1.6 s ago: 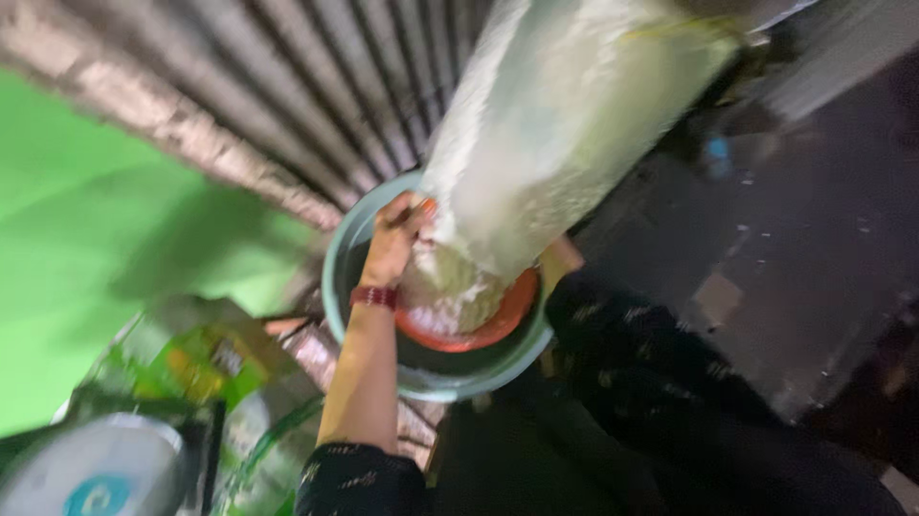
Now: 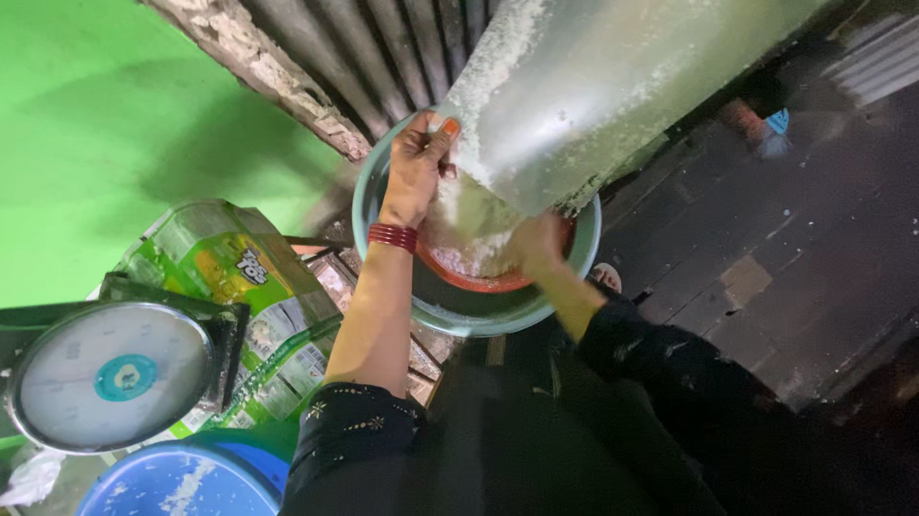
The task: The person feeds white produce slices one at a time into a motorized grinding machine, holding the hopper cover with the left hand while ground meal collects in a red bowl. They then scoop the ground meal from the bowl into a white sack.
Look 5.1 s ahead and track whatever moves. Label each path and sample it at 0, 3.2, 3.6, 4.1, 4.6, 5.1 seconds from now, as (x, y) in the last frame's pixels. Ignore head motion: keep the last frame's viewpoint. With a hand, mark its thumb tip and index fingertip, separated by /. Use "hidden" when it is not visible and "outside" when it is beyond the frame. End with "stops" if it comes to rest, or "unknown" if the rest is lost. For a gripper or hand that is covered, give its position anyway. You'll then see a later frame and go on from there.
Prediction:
red plastic bowl of ground meal: (485, 236) (454, 263) (451, 222) (83, 277) outside outside
blue plastic scoop: hidden (576, 179) (502, 114) outside outside (92, 19)
translucent plastic grinder cover: (610, 83) (636, 30) stops
left hand: (458, 117)/(461, 118) (425, 299)/(420, 289) (418, 304)/(428, 300) (176, 459)/(171, 452) outside outside
right hand: (516, 185)/(515, 185) (584, 267)/(594, 232) (752, 199)/(750, 162) (270, 161)/(216, 98) outside (183, 157)/(237, 180)

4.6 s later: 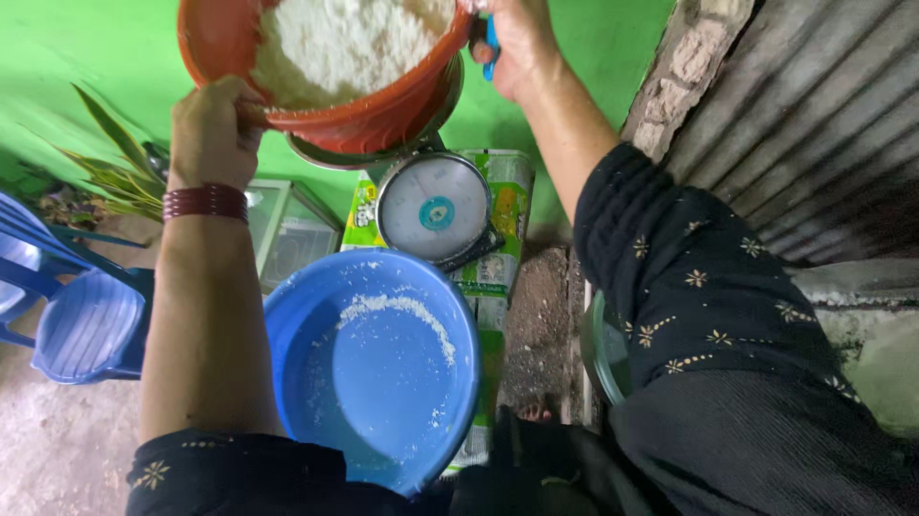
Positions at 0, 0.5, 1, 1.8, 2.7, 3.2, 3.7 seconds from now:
red plastic bowl of ground meal: (333, 60) (334, 100) stops
blue plastic scoop: (491, 43) (725, 116) (690, 325) (672, 336) (808, 387) (898, 387) (778, 401)
translucent plastic grinder cover: (885, 365) (885, 365) (885, 365) (885, 365) (885, 365) outside outside
left hand: (245, 87)/(249, 91) (339, 200)/(251, 151) (642, 423)/(637, 363) (634, 411)/(646, 366) (681, 427)/(712, 392) (637, 395)/(658, 367) (621, 393)/(642, 361)
right hand: outside (662, 194)/(670, 228) (703, 371)/(707, 396) (679, 376)/(686, 381) (793, 388)/(777, 379) outside (795, 402)/(774, 401)

